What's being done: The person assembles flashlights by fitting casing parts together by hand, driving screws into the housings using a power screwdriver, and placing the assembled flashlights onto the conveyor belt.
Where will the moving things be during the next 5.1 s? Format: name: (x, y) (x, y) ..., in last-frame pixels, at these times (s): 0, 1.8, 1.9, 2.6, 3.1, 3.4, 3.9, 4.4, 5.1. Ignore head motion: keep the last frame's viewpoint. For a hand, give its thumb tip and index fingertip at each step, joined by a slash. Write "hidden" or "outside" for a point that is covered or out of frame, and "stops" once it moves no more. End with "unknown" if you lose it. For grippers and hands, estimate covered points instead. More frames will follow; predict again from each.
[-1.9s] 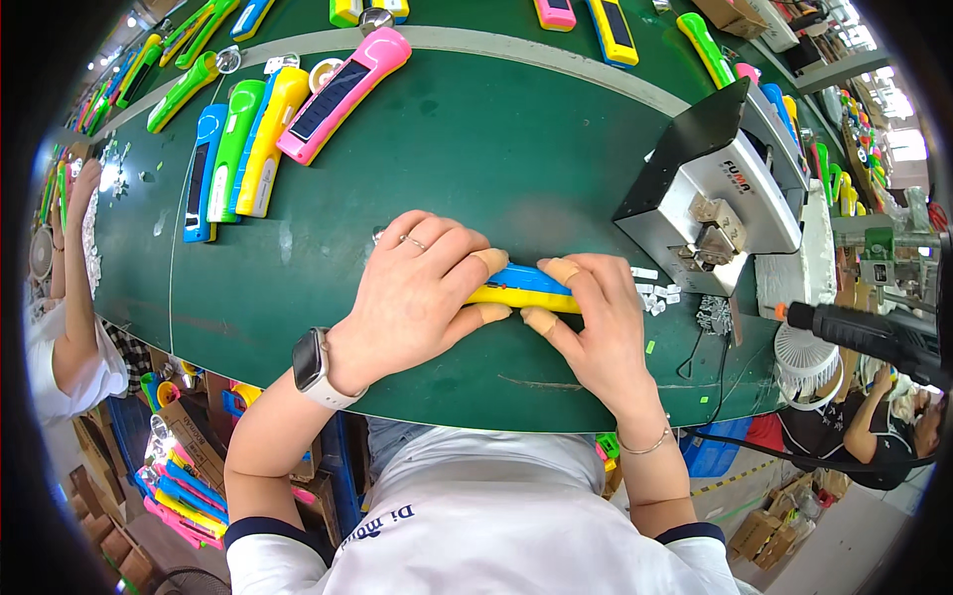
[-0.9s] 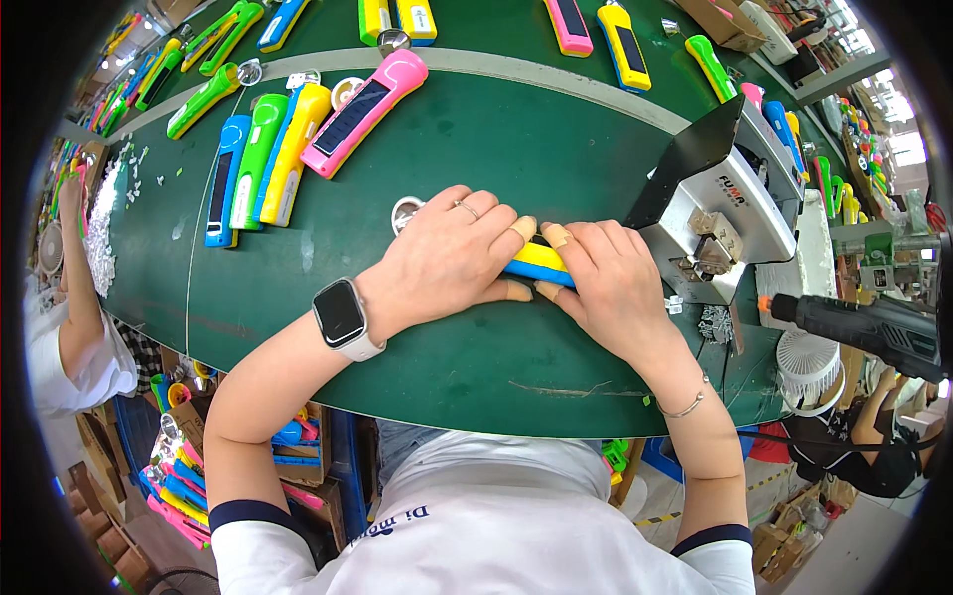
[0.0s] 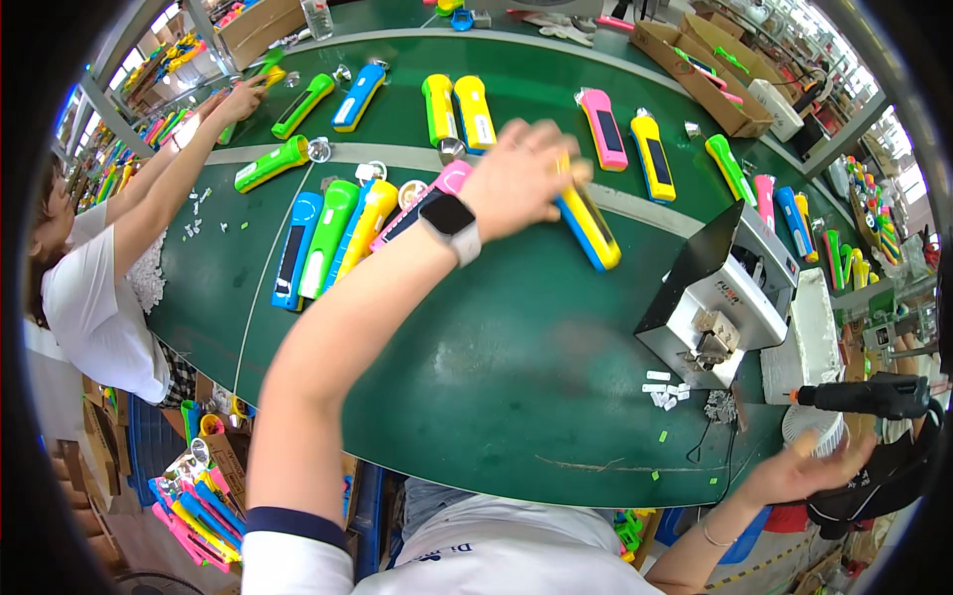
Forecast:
black power screwdriver: (867, 397) (771, 376) (770, 376) (831, 326) (765, 375) (770, 387) (755, 383) (743, 360) (801, 393)
yellow and blue flashlight: (581, 216) (627, 154) stops
pink and yellow flashlight: (415, 210) (558, 367) (558, 367) (571, 340) (573, 343) (572, 344) (573, 344) (571, 347) (554, 393)
left hand: (553, 214)/(573, 178) (595, 401)/(602, 357) (596, 400)/(602, 357) (584, 365)/(594, 318) (583, 368)/(590, 324) (584, 369)/(590, 325) (585, 369)/(589, 325) (579, 368)/(587, 328) (540, 412)/(547, 372)
right hand: (818, 424)/(864, 431) (695, 370)/(716, 316) (676, 373)/(706, 322) (822, 303)/(824, 262) (739, 372)/(759, 304) (768, 390)/(792, 309) (744, 389)/(766, 316) (705, 370)/(717, 300) (780, 421)/(828, 391)

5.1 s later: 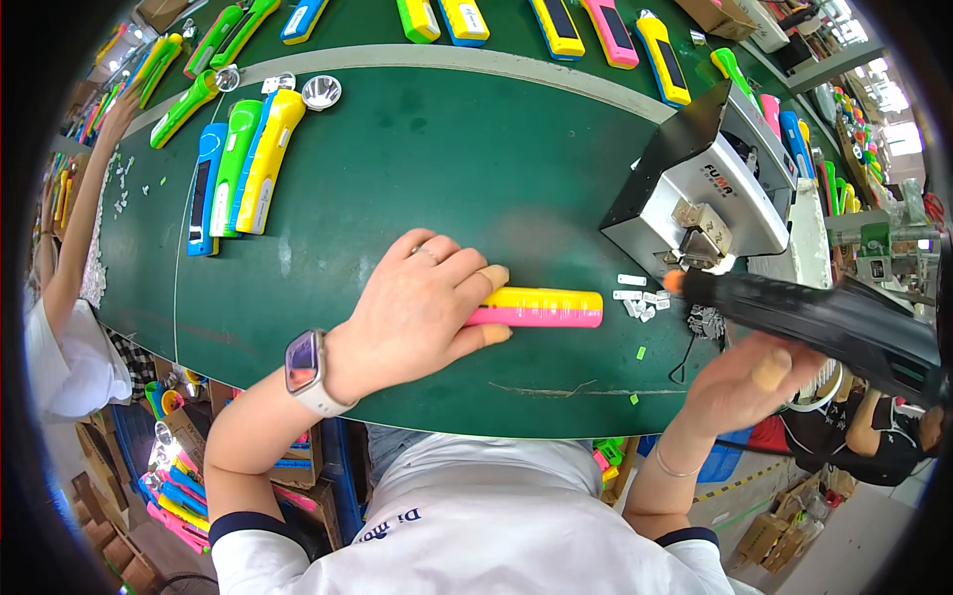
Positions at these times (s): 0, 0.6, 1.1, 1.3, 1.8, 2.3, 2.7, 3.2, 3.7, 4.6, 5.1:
black power screwdriver: (816, 320) (856, 367) (856, 367) (856, 367) (856, 367) (879, 330) (849, 216) (777, 298) (828, 358) (759, 289) (869, 339)
pink and yellow flashlight: (503, 306) (492, 299) (496, 274) (502, 267) (579, 4) stops
blue and yellow flashlight: (463, 19) (463, 19) (463, 19) (463, 19) outside (448, 4) (509, 270) (499, 269) (493, 219) (515, 237) (491, 292)
green and yellow flashlight: (418, 19) (418, 19) (418, 19) (418, 19) (418, 19) outside (357, 10) stops
left hand: (490, 331)/(492, 280) (483, 325)/(484, 278) (478, 298)/(489, 250) (481, 293)/(495, 245) (486, 41)/(479, 6) (455, 36)/outside (550, 308)/(560, 260) (544, 319)/(557, 270) (494, 256)/(528, 196) (520, 274)/(538, 216) (481, 321)/(489, 268)
right hand: (790, 351)/(838, 319) (520, 308)/(538, 280) (526, 304)/(530, 256) (529, 303)/(531, 253) (847, 346)/(879, 344) (887, 355)/(882, 238) (840, 188)/(814, 150) (754, 332)/(731, 197) (847, 420)/(870, 273) (703, 326)/(695, 197) (646, 342)/(667, 313)

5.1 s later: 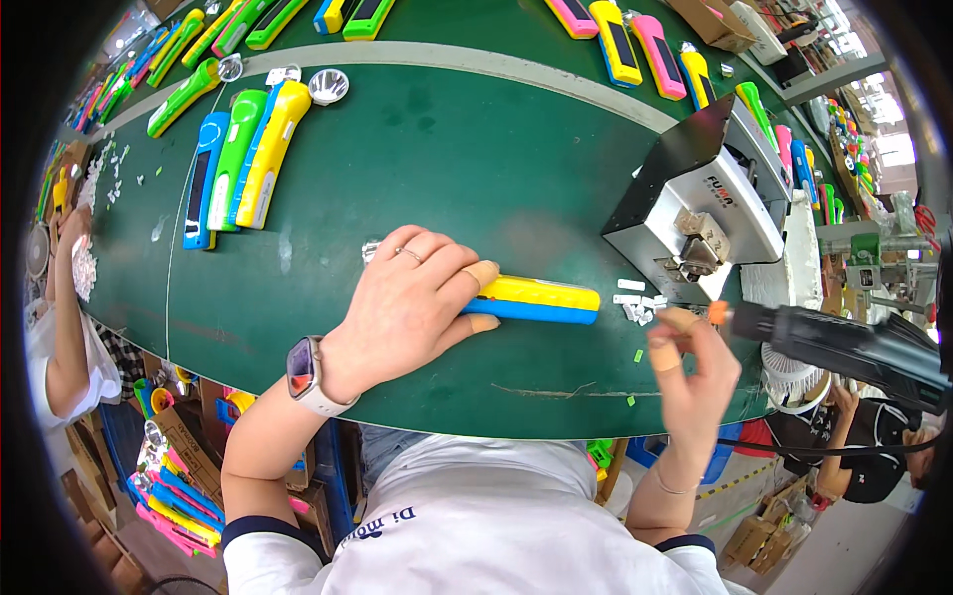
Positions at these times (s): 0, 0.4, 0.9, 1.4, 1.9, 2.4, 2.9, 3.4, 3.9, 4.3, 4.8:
black power screwdriver: (834, 345) (834, 345) (834, 345) (834, 345) (852, 352) (820, 266) (761, 299) (832, 293) (780, 302) (754, 271) (781, 333)
blue and yellow flashlight: (499, 295) (488, 296) (490, 288) outside stops
green and yellow flashlight: (368, 16) (368, 16) (368, 16) outside (465, 69) (513, 271) (508, 265) (521, 243) (521, 242) (517, 242) (499, 293)
left hand: (481, 323)/(491, 272) (487, 323)/(487, 282) (482, 312)/(494, 263) (454, 31)/outside (489, 109)/(509, 58) (539, 316)/(553, 270) (544, 316)/(557, 269) (527, 277)/(544, 219) (529, 272)/(535, 218) (526, 272)/(534, 219) (496, 321)/(502, 273)
right hand: (643, 345)/(662, 317) (526, 326)/(542, 281) (524, 317)/(536, 274) (736, 365)/(796, 356) (877, 382)/(882, 267) (861, 281)/(818, 185) (710, 330)/(701, 202) (859, 299)/(844, 217) (786, 337)/(781, 207) (710, 305)/(702, 186) (806, 374)/(792, 256)

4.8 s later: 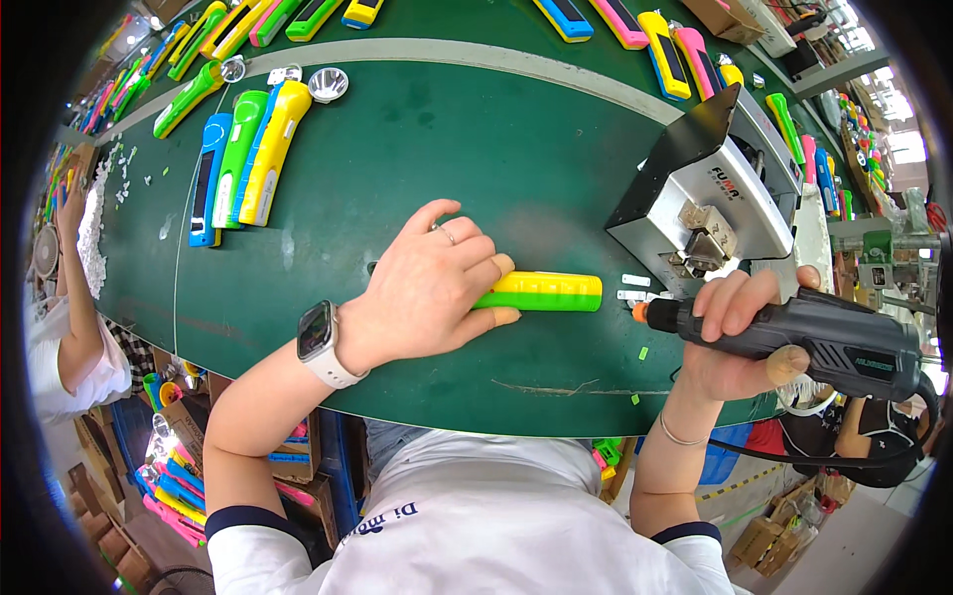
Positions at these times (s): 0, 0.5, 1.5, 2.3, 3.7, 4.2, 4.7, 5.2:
black power screwdriver: (789, 335) (800, 343) (866, 333) (778, 301) (778, 350) (779, 353) (765, 305) (810, 337)
green and yellow flashlight: (499, 289) (514, 205) (576, 21) stops
yellow and blue flashlight: (362, 12) (362, 12) (432, 111) (493, 267) (494, 265) (493, 265) (497, 265) (501, 258)
left hand: (498, 317)/(505, 269) (498, 238)/(509, 188) (498, 165)/(495, 96) (547, 312)/(566, 274) (567, 295)/(587, 284) (568, 305)/(593, 277) (544, 314)/(560, 268) (520, 305)/(554, 256)
right hand: (813, 379)/(802, 254) (818, 377)/(808, 267) (867, 340)/(879, 250) (763, 313)/(763, 198) (812, 434)/(824, 256) (805, 458)/(840, 261) (757, 315)/(750, 189) (809, 389)/(838, 249)

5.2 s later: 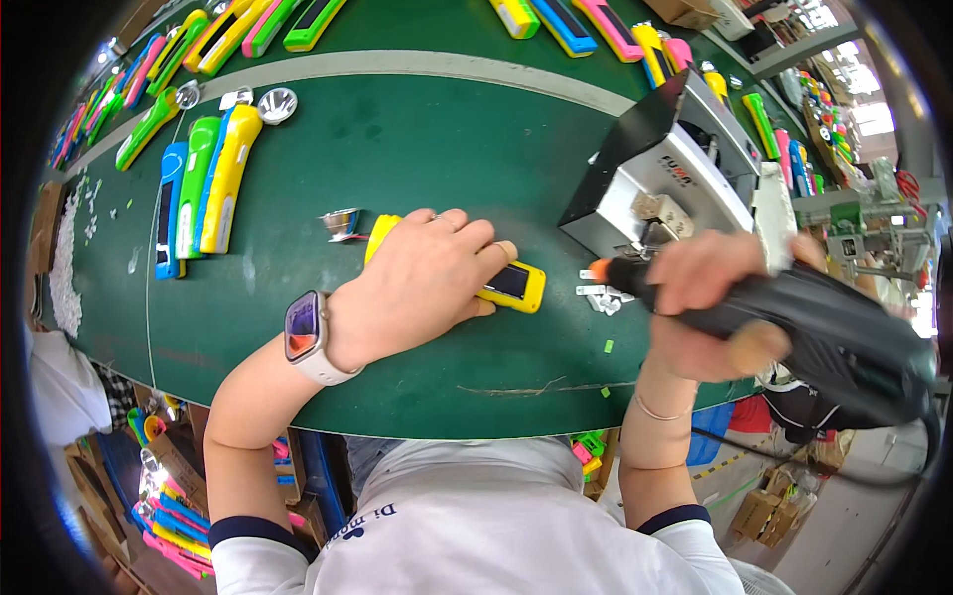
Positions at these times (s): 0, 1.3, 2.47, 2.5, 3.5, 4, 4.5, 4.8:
black power screwdriver: (774, 320) (803, 216) (828, 317) (828, 317) (828, 317) (828, 317) (828, 311) (825, 322)
yellow and blue flashlight: (456, 265) (465, 249) (427, 301) (433, 306) (453, 306) (465, 251) (470, 4) (470, 4)
green and yellow flashlight: (314, 22) (314, 22) (314, 22) (314, 22) (314, 22) (314, 22) outside (383, 190)
left hand: (480, 309)/(509, 258) (706, 146)/(715, 106) (433, 328)/(434, 276) (428, 336)/(427, 283) (440, 329)/(443, 279) (442, 268)/(463, 228) (401, 3)/outside (543, 218)/(575, 176)
right hand: (776, 374)/(798, 229) (811, 200)/(795, 158) (637, 340)/(651, 298) (616, 349)/(628, 317) (485, 332)/(489, 277) (508, 325)/(508, 281) (838, 308)/(830, 278) (848, 340)/(842, 248)

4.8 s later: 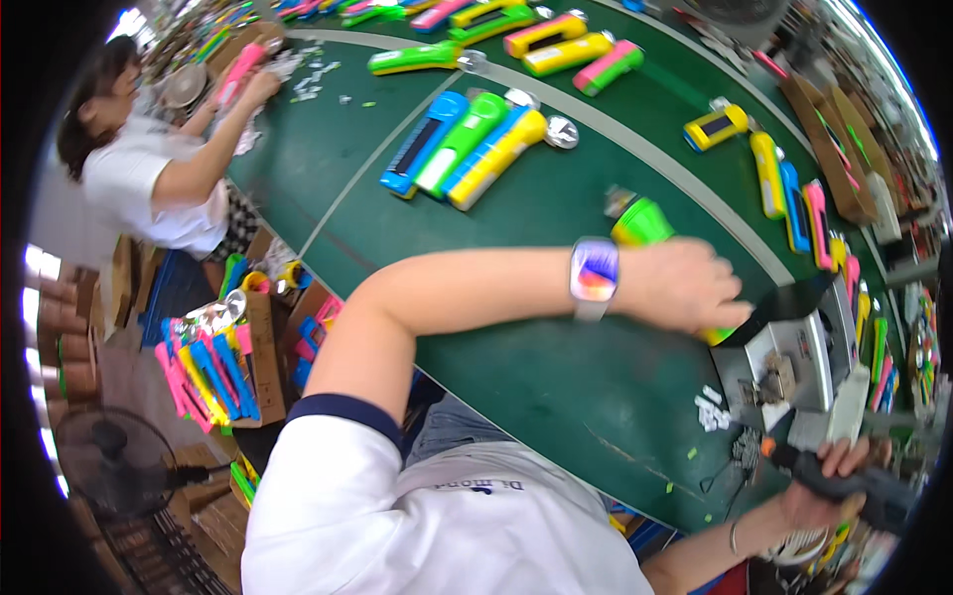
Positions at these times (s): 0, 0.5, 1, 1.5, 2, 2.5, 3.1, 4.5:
black power screwdriver: (846, 482) (866, 391) (817, 404) (815, 411) (810, 422) (805, 395) (852, 435) (826, 447)
green and yellow flashlight: (673, 265) (667, 337) (665, 331) (664, 331) (678, 329) (664, 331) (672, 328) (656, 363)
left hand: (691, 331)/(729, 311) (640, 384)/(669, 355) (639, 383)/(666, 356) (645, 386)/(670, 356) (662, 383)/(682, 361) (643, 386)/(666, 356) (639, 369)/(675, 333) (598, 376)/(640, 335)
right hand: (856, 500)/(879, 434) (876, 373)/(872, 341) (814, 419)/(823, 341) (819, 447)/(840, 357) (817, 486)/(848, 373) (791, 401)/(804, 336) (864, 437)/(885, 387) (845, 487)/(866, 402)

